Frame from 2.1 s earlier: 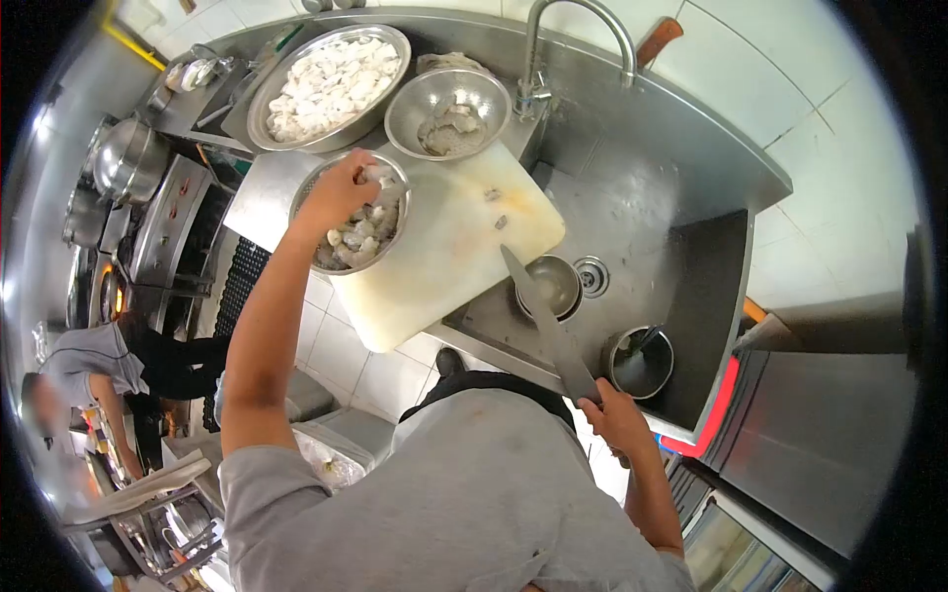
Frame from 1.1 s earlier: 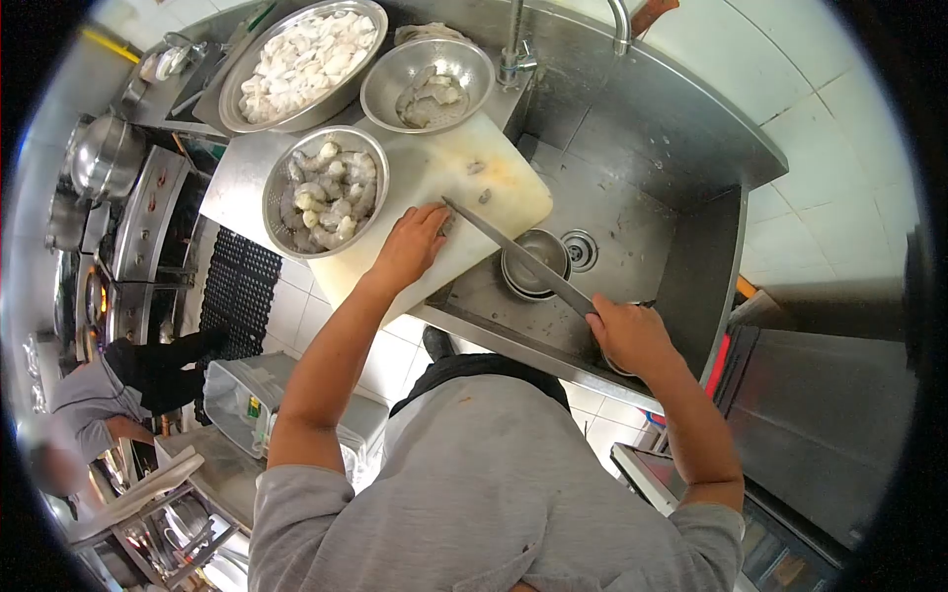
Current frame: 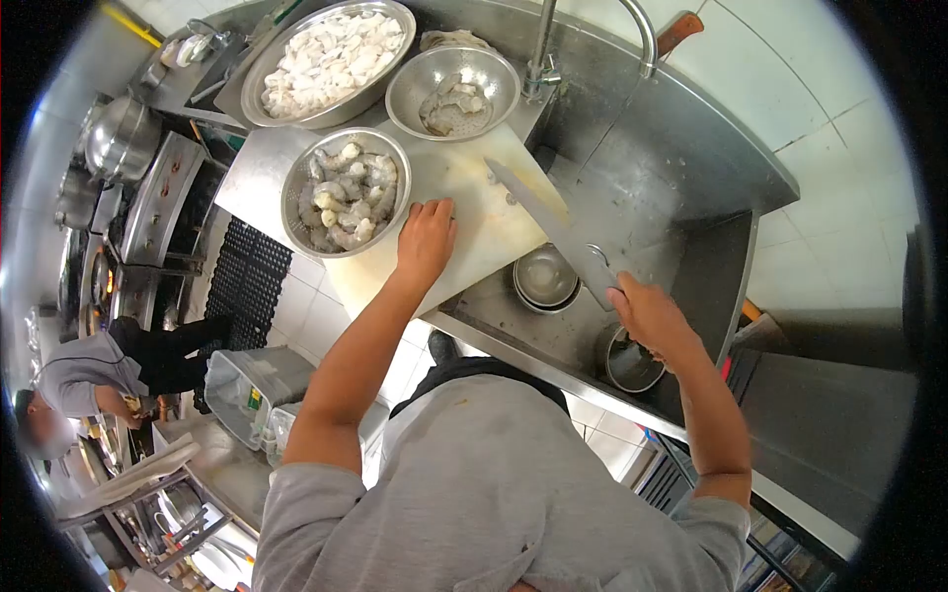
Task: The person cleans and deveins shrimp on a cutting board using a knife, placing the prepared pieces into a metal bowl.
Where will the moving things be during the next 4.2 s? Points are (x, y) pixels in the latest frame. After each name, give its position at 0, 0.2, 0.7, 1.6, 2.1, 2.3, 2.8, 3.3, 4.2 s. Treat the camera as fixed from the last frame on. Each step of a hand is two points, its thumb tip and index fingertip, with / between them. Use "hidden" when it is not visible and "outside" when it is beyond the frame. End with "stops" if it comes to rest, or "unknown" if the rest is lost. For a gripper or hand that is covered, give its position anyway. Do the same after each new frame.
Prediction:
large kitchen knife: (573, 249) (565, 281) (545, 269) (535, 248) (523, 319) (519, 336) (585, 332) (571, 340) (571, 339)
raw gray shrimp: (447, 215) (453, 215) (454, 223) hidden hidden hidden (453, 219) (455, 211) (470, 208)
left hand: (453, 224)/(450, 206) (459, 221)/(447, 203) (472, 254)/(445, 205) unknown
right hand: (610, 298)/(621, 297) (600, 324)/(606, 334) (579, 306)/(569, 266) (570, 273)/(557, 240) (550, 367)/(555, 330) (545, 386)/(551, 345) (607, 398)/(618, 359) (594, 400)/(604, 364) (592, 399)/(601, 369)

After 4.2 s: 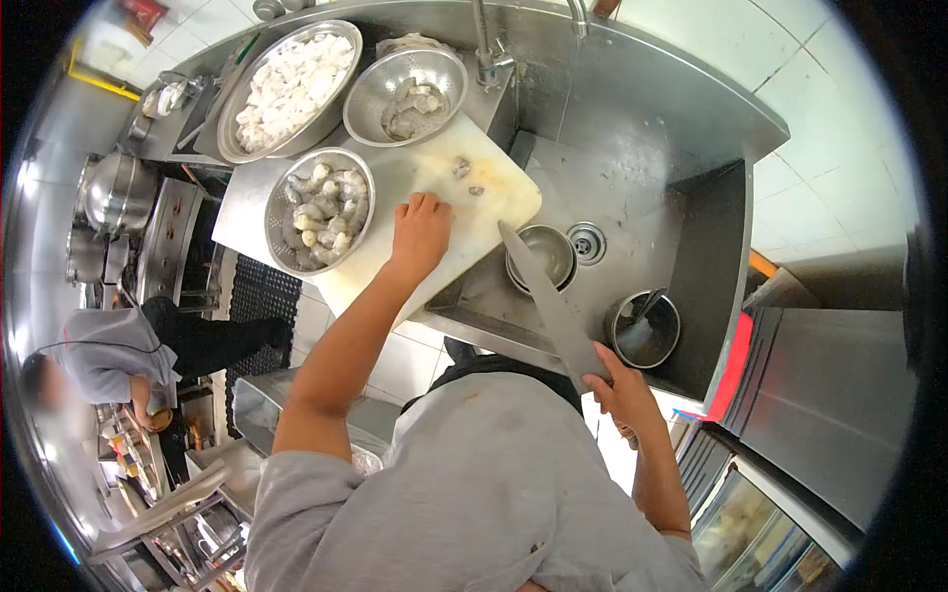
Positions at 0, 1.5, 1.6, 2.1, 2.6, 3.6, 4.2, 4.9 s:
large kitchen knife: (558, 321) (553, 299) (541, 291) (521, 282) (567, 316) (528, 308) (539, 307) (539, 261)
raw gray shrimp: hidden hidden hidden hidden hidden hidden (345, 177) (442, 216)
left hand: (444, 223)/(442, 215) (423, 230)/(422, 218) (424, 234)/(421, 222) (424, 237)/(421, 223) (434, 231)/(444, 217) (355, 210)/(352, 193) (353, 186)/(344, 161) (442, 232)/(442, 210)
right hand: (587, 381)/(595, 349) (588, 358)/(597, 342) (583, 350)/(593, 335) (572, 323)/(578, 313) (616, 362)/(628, 343) (568, 365)/(583, 354) (572, 364)/(588, 353) (587, 305)/(599, 294)

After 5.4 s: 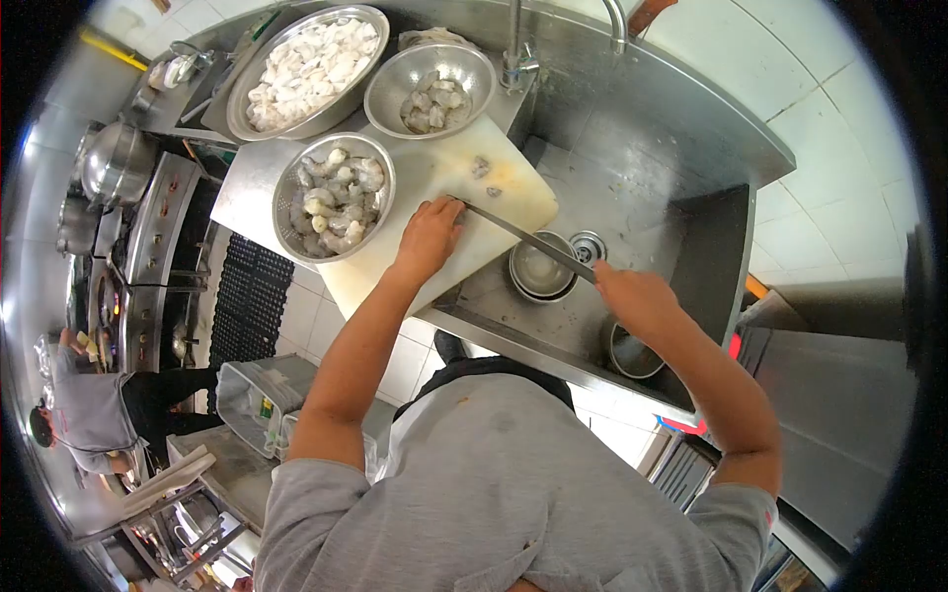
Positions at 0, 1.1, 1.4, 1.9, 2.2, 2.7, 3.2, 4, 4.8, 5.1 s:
large kitchen knife: (550, 252) (528, 268) (518, 239) (524, 255) (525, 297) (525, 342) (585, 324) (538, 325) stops
left hand: (457, 230)/(461, 208) (468, 257)/(437, 210) (470, 256)/(437, 210) unknown
right hand: (603, 291)/(611, 282) (564, 292)/(552, 260) (555, 257)/(539, 229) (564, 277)/(552, 253) (564, 335)/(558, 306) (555, 381)/(552, 348) (614, 377)/(617, 343) (578, 373)/(575, 338) (569, 371)/(566, 335) (566, 368)/(565, 331)

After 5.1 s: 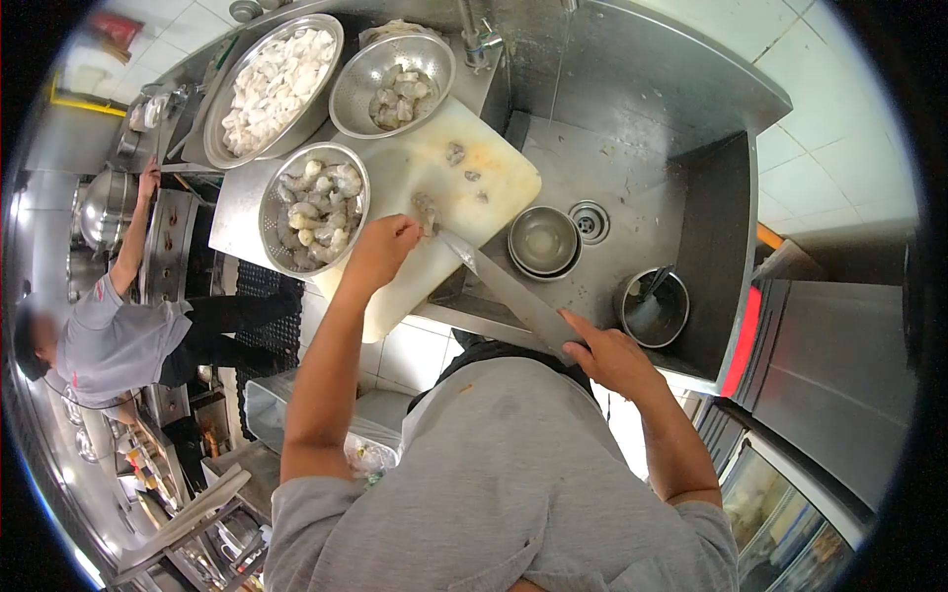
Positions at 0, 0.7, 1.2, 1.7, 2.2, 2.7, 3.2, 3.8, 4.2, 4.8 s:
large kitchen knife: (527, 305) (538, 301) (534, 276) (492, 252) (569, 280) (530, 283) (520, 273) (512, 259) (543, 246) (561, 296)
left hand: (416, 232)/(413, 237) (445, 211)/(428, 189) (419, 231)/(414, 217) (422, 233)/(417, 218) (425, 226)/(433, 205) (427, 227)/(422, 202) (445, 238)/(425, 202) (448, 239)/(426, 203) (445, 230)/(423, 201) (412, 221)/(410, 208)
right hand: (568, 351)/(564, 311) (578, 354)/(585, 332) (584, 322)/(593, 310) (543, 286)/(551, 277) (619, 333)/(632, 331) (563, 321)/(554, 275) (558, 313)/(548, 271) (546, 287)/(529, 243) (587, 299)/(577, 254) (595, 353)/(596, 307)

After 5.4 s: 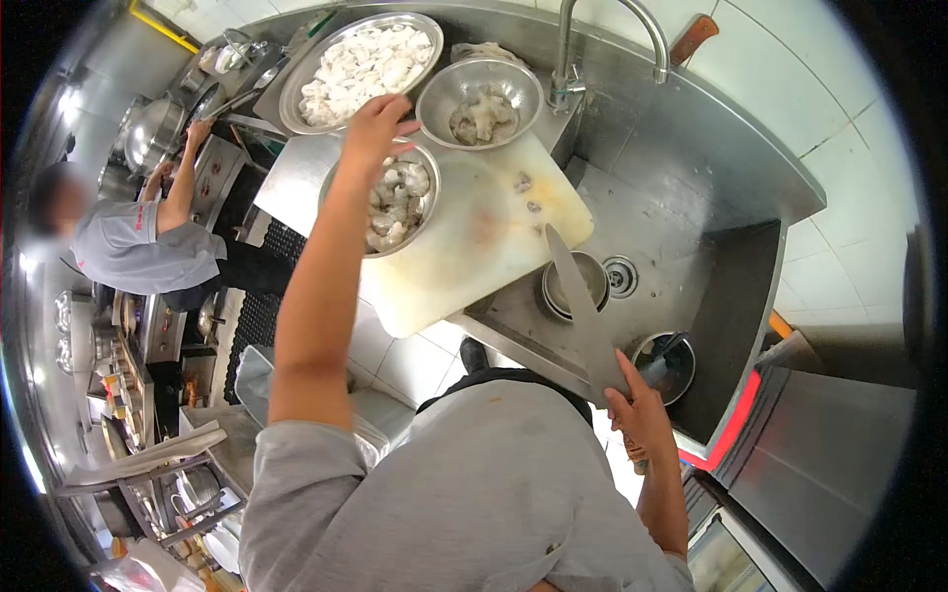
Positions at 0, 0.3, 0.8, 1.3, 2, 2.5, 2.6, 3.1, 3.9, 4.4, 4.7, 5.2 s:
large kitchen knife: (590, 329) (586, 328) (581, 334) (576, 328) (582, 288) (572, 260) (584, 273) (573, 303) (560, 297) (544, 343) (538, 356) (604, 347)
left hand: (407, 103)/(414, 104) (401, 216)/(401, 201) (407, 206)/(413, 199) (480, 239)/(474, 228) (498, 246)/(503, 222) (499, 246)/(505, 222) (497, 246)/(500, 221) (484, 252)/(469, 215) unknown
right hand: (608, 396)/(619, 353) (607, 396)/(616, 354) (601, 403)/(609, 363) (595, 392)/(607, 350) (624, 337)/(632, 328) (621, 309)/(624, 297) (632, 322)/(636, 309) (608, 336)/(603, 335) (586, 325)/(582, 295) (566, 389)/(569, 355) (562, 403)/(565, 371) (623, 405)/(633, 376)

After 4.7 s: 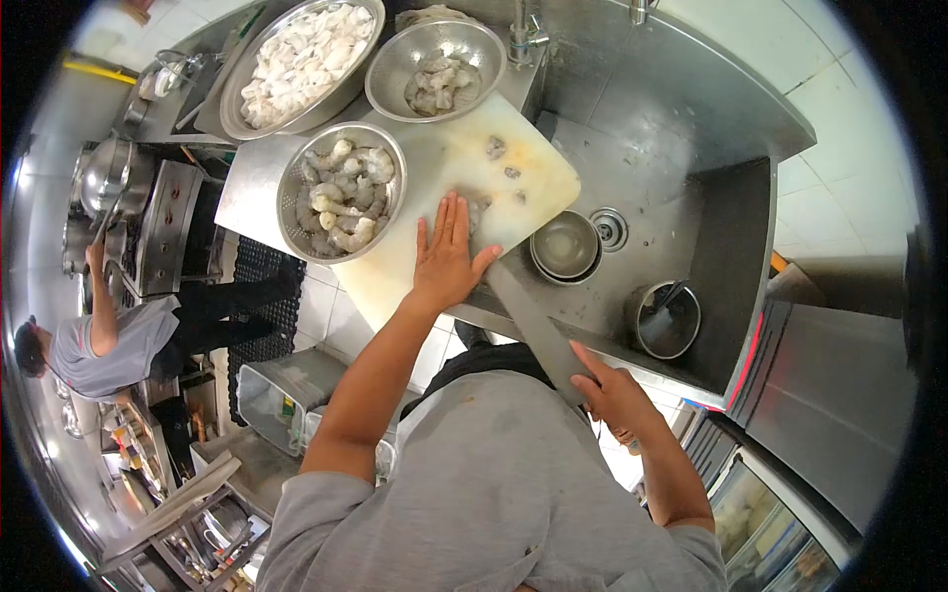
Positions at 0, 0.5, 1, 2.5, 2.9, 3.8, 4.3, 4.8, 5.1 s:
large kitchen knife: (542, 334) (611, 315) (601, 316) (563, 310) (566, 310) (603, 299) (583, 289) (615, 268) (608, 284)
left hand: (495, 249)/(456, 200) (474, 226)/(466, 215) (465, 223)/(458, 215) (530, 135)/(521, 134) (495, 157)/(488, 154) (494, 161)/(491, 159) (479, 160)/(473, 155) (491, 147)/(484, 146) (498, 149)/(497, 148)
right hand: (576, 381)/(574, 346) (640, 375)/(645, 342) (634, 376)/(637, 345) (597, 363)/(600, 325) (617, 383)/(605, 340) (639, 375)/(634, 358) (638, 342)/(631, 318) (653, 342)/(650, 317) (645, 355)/(641, 333)

